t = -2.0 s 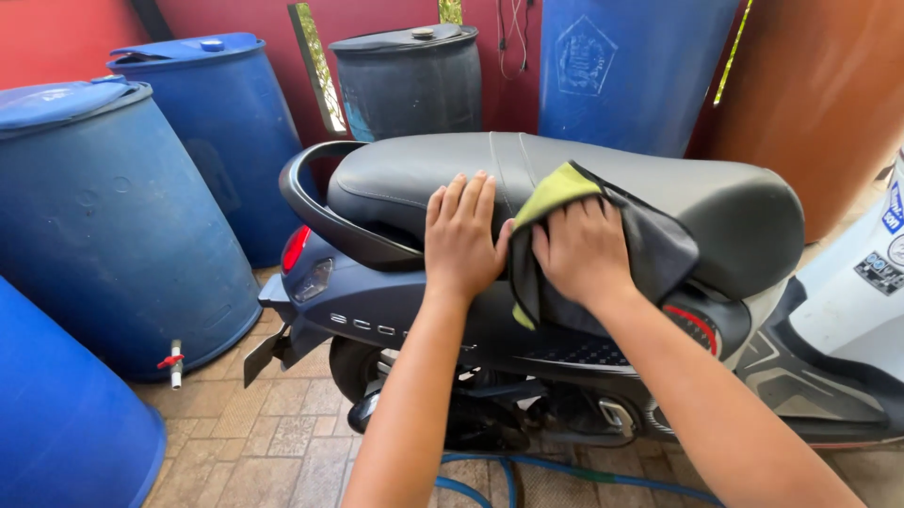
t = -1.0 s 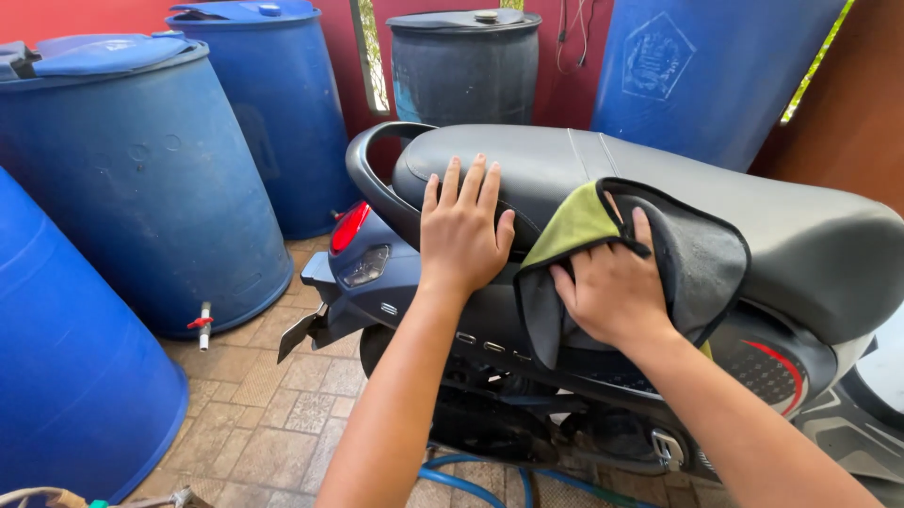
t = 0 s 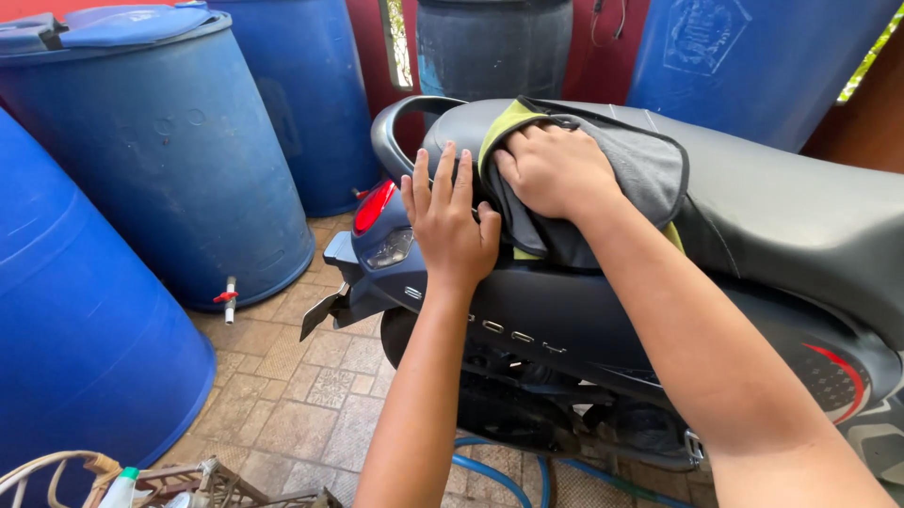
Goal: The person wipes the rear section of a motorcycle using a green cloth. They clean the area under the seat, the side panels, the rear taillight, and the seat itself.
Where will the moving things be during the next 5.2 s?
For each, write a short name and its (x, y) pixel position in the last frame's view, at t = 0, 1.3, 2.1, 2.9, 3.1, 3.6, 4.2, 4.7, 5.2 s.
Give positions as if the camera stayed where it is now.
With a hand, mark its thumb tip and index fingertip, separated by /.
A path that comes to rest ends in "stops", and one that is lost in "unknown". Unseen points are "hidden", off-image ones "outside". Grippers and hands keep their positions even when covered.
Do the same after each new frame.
green and gray microfiber cloth: (586, 183) (749, 269) (815, 230) (869, 308) (898, 340) (884, 358) (851, 271) (761, 253) (752, 258)
left hand: (484, 204)/(467, 153) (613, 244)/(592, 179) (732, 220)/(722, 183) (896, 262)/(866, 223) (900, 260)/(872, 220) outside/(884, 216) (652, 181)/(614, 149) (636, 179)/(619, 146) (621, 186)/(616, 150)
right hand: (498, 157)/(515, 145) (690, 220)/(712, 209) (750, 185)/(745, 198) (840, 275)/(852, 273) (870, 317)/(873, 274) (850, 308)/(855, 294) (774, 251)/(780, 253) (682, 204)/(694, 214) (654, 237)/(672, 229)

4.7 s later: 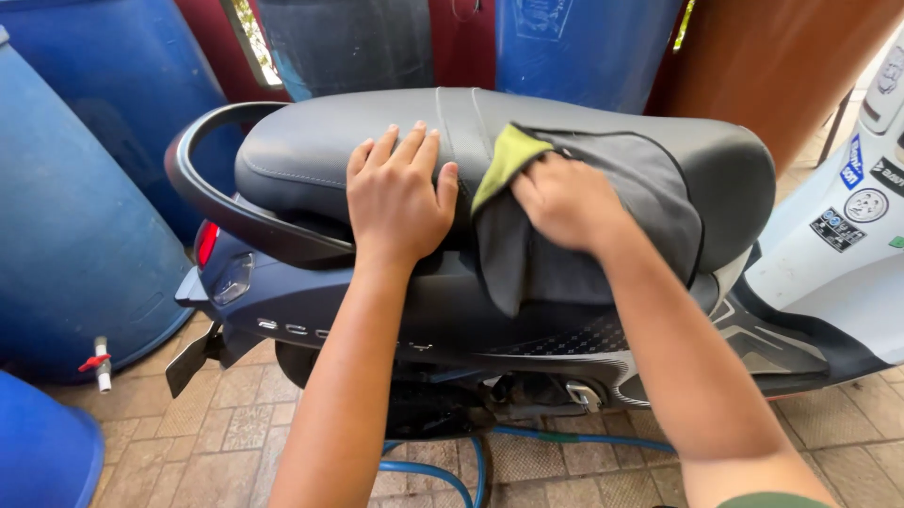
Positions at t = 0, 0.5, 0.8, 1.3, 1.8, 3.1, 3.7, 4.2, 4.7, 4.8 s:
green and gray microfiber cloth: (586, 214) (563, 226) (535, 176) (557, 204) (575, 197) (614, 222) (678, 249) (701, 239) (676, 281) (672, 288)
left hand: (451, 165)/(434, 133) (435, 175)/(427, 139) (435, 175)/(429, 141) (438, 173)/(431, 139) (446, 173)/(439, 140) (532, 184)/(519, 146) (561, 190)/(548, 154) (637, 217)/(619, 174) (649, 323)/(622, 268) (617, 315)/(609, 281)
right hand: (512, 180)/(531, 186) (480, 219)/(498, 207) (454, 130)/(444, 107) (492, 221)/(495, 180) (503, 172)/(517, 142) (551, 193)/(546, 182) (650, 222)/(656, 193) (701, 224)/(719, 207) (673, 228)/(716, 179) (675, 227)/(672, 212)

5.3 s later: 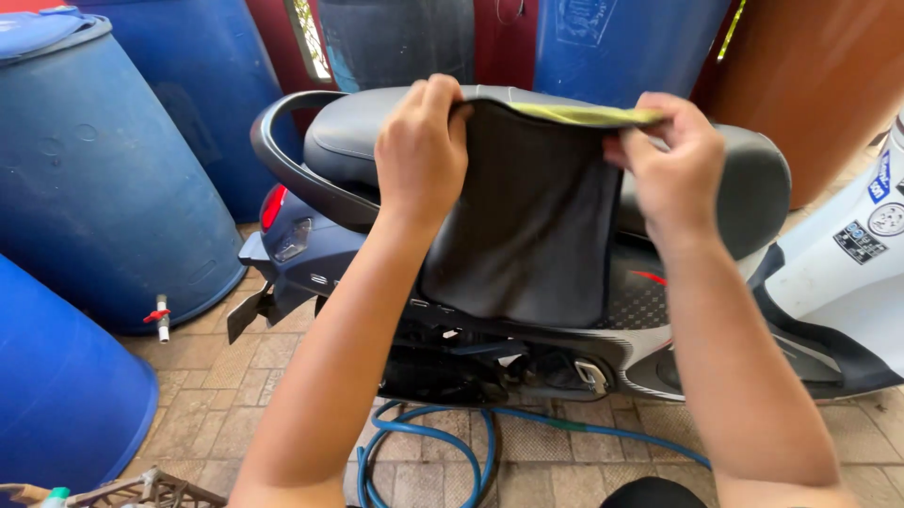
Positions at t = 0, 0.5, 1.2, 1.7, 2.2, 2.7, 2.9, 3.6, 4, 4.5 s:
green and gray microfiber cloth: (525, 209) (504, 177) (549, 198) (599, 192) (700, 190) (719, 245) (632, 233) (521, 184) (509, 266) (520, 268)
left hand: (462, 108)/(455, 104) (497, 145)/(471, 118) (549, 174)/(536, 141) (597, 173)/(575, 142) (715, 186)/(694, 146) (721, 271)/(742, 226) (623, 261)/(633, 195) (509, 174)/(496, 127) (493, 277)/(471, 241) (500, 274)/(485, 236)
right hand: (626, 129)/(635, 103) (500, 145)/(514, 122) (556, 197)/(581, 165) (612, 189)/(622, 158) (716, 178)/(741, 139) (722, 265)/(744, 238) (630, 250)/(650, 205) (527, 188)/(538, 143) (507, 274)/(519, 237) (522, 267)/(538, 234)

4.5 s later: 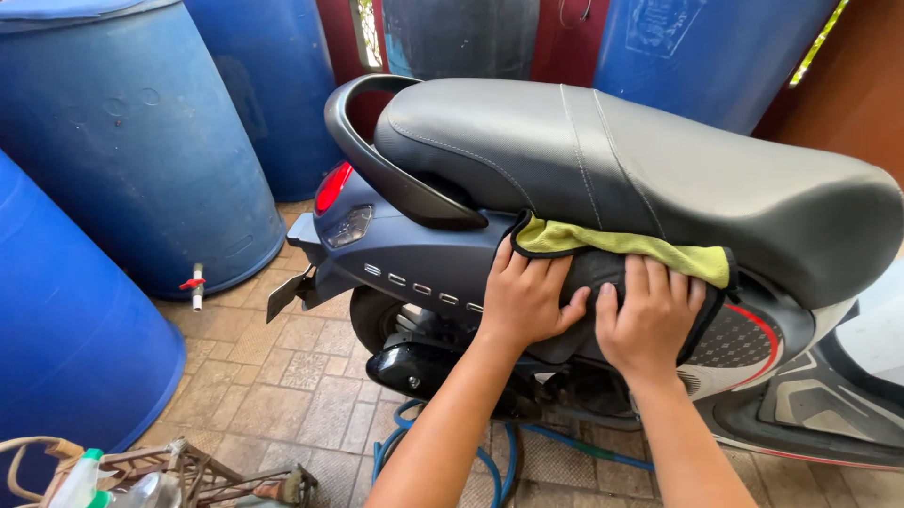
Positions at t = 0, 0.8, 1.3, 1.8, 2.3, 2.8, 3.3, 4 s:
green and gray microfiber cloth: (607, 285) (675, 308) (790, 342) (644, 305) (487, 283) (365, 262) (476, 278) (714, 336)
left hand: (587, 289)/(573, 247) (665, 318)/(652, 274) (786, 356)/(793, 323) (626, 313)/(603, 269) (460, 278)/(435, 245) (348, 257)/(334, 244) (460, 281)/(432, 247) (701, 336)/(696, 295)
right hand: (606, 285)/(628, 251) (690, 302)/(707, 277) (805, 346)/(794, 327) (645, 305)/(667, 272) (493, 283)/(494, 248) (365, 269)/(346, 239) (481, 268)/(492, 228) (733, 335)/(751, 296)

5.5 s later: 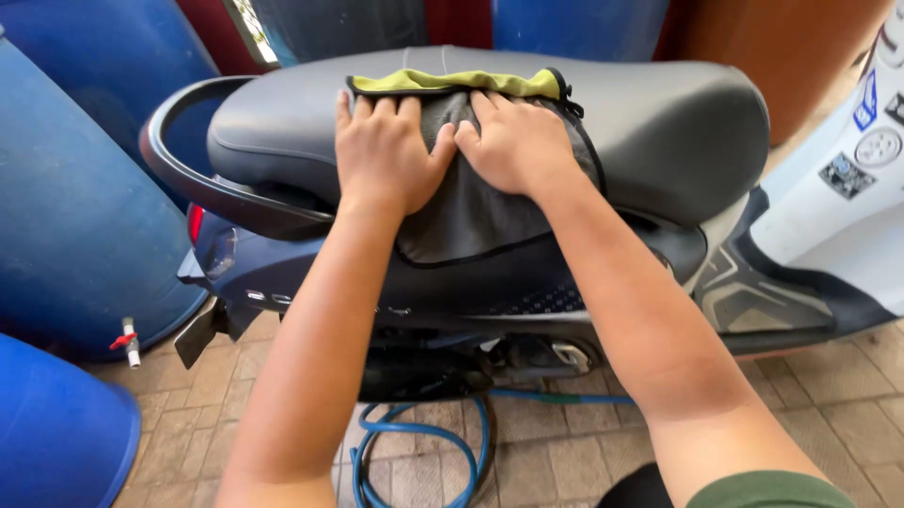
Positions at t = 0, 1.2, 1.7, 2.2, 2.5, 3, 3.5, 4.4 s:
green and gray microfiber cloth: (473, 162) (465, 146) (488, 188) (507, 147) (523, 189) (571, 162) (660, 160) (474, 224)
left hand: (456, 124)/(413, 117) (440, 118)/(417, 106) (461, 179)/(427, 131) (487, 120)/(457, 111) (505, 194)/(480, 138) (564, 148)/(523, 139) (671, 162)/(620, 139) (460, 231)/(423, 188)
right hand: (464, 123)/(476, 92) (442, 107)/(459, 88) (482, 174)/(503, 126) (502, 109)/(510, 98) (528, 207)/(544, 144) (581, 143)/(591, 117) (668, 137)/(692, 90) (475, 227)/(494, 159)

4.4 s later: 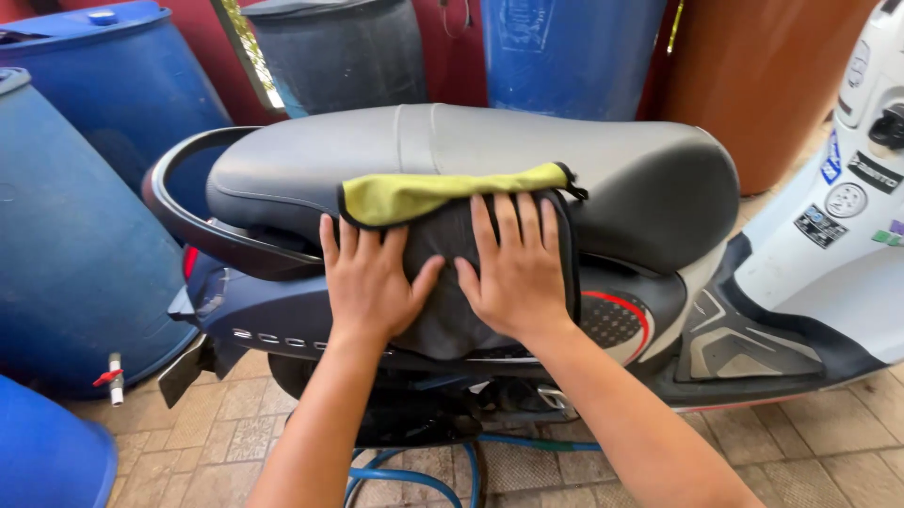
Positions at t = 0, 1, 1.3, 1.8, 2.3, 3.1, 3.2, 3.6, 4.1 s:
green and gray microfiber cloth: (455, 257) (395, 185) (380, 212) (364, 190) (352, 220) (337, 205) (347, 223) (427, 204) (448, 185)
left hand: (441, 263)/(406, 221) (340, 153)/(326, 137) (346, 195)/(320, 168) (309, 151)/(292, 139) (313, 205)/(280, 170) (289, 177)/(268, 157) (311, 206)/(287, 176) (404, 177)/(361, 148) (415, 154)/(390, 151)
right hand: (455, 259)/(473, 195) (356, 162)/(392, 122) (381, 211)/(391, 155) (323, 180)/(363, 133) (340, 234)/(357, 171) (317, 215)/(328, 160) (347, 249)/(347, 188) (411, 184)/(445, 142) (432, 154)/(462, 124)

